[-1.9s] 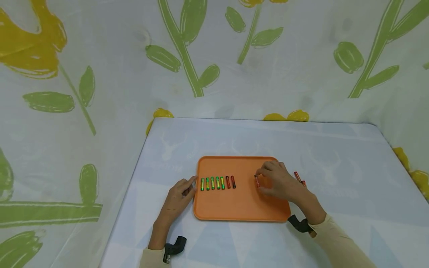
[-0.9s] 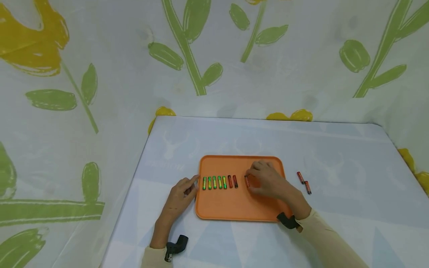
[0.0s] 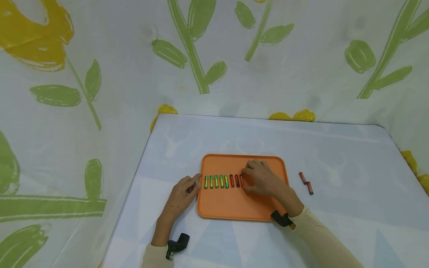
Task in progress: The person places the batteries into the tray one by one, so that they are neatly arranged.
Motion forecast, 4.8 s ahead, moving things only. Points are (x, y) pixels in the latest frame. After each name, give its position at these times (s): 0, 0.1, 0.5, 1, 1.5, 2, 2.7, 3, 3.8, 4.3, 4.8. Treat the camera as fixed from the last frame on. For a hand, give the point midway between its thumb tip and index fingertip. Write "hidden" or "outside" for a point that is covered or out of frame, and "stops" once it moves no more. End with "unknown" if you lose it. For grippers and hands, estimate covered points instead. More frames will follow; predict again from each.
red and black battery: (303, 178) (303, 178) (303, 178) (303, 178) (303, 178) (303, 178) (305, 179) (302, 180) (293, 181) (283, 180) (274, 178)
right hand: (241, 182) (240, 182) (248, 182) (275, 182) (296, 182) (305, 181) (304, 182) (302, 182) (291, 184) (282, 183) (273, 181)

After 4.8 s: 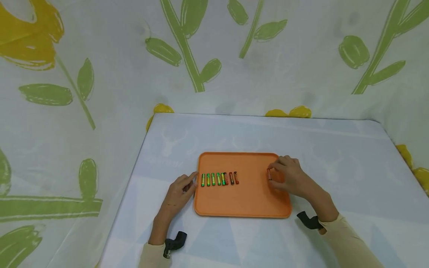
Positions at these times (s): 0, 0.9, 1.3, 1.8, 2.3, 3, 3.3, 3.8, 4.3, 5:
red and black battery: (269, 175) (257, 173) (252, 174) (248, 176) (244, 177) stops
right hand: (269, 178) (256, 177) (251, 177) (246, 179) (243, 179) (241, 179) (245, 180) (269, 180) (289, 181) (305, 185)

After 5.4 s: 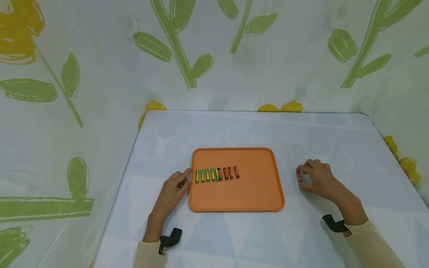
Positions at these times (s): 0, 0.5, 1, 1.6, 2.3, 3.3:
red and black battery: (299, 176) (291, 172) (279, 171) (267, 171) (256, 169) (246, 170)
right hand: (298, 179) (290, 175) (278, 174) (266, 174) (255, 172) (245, 173)

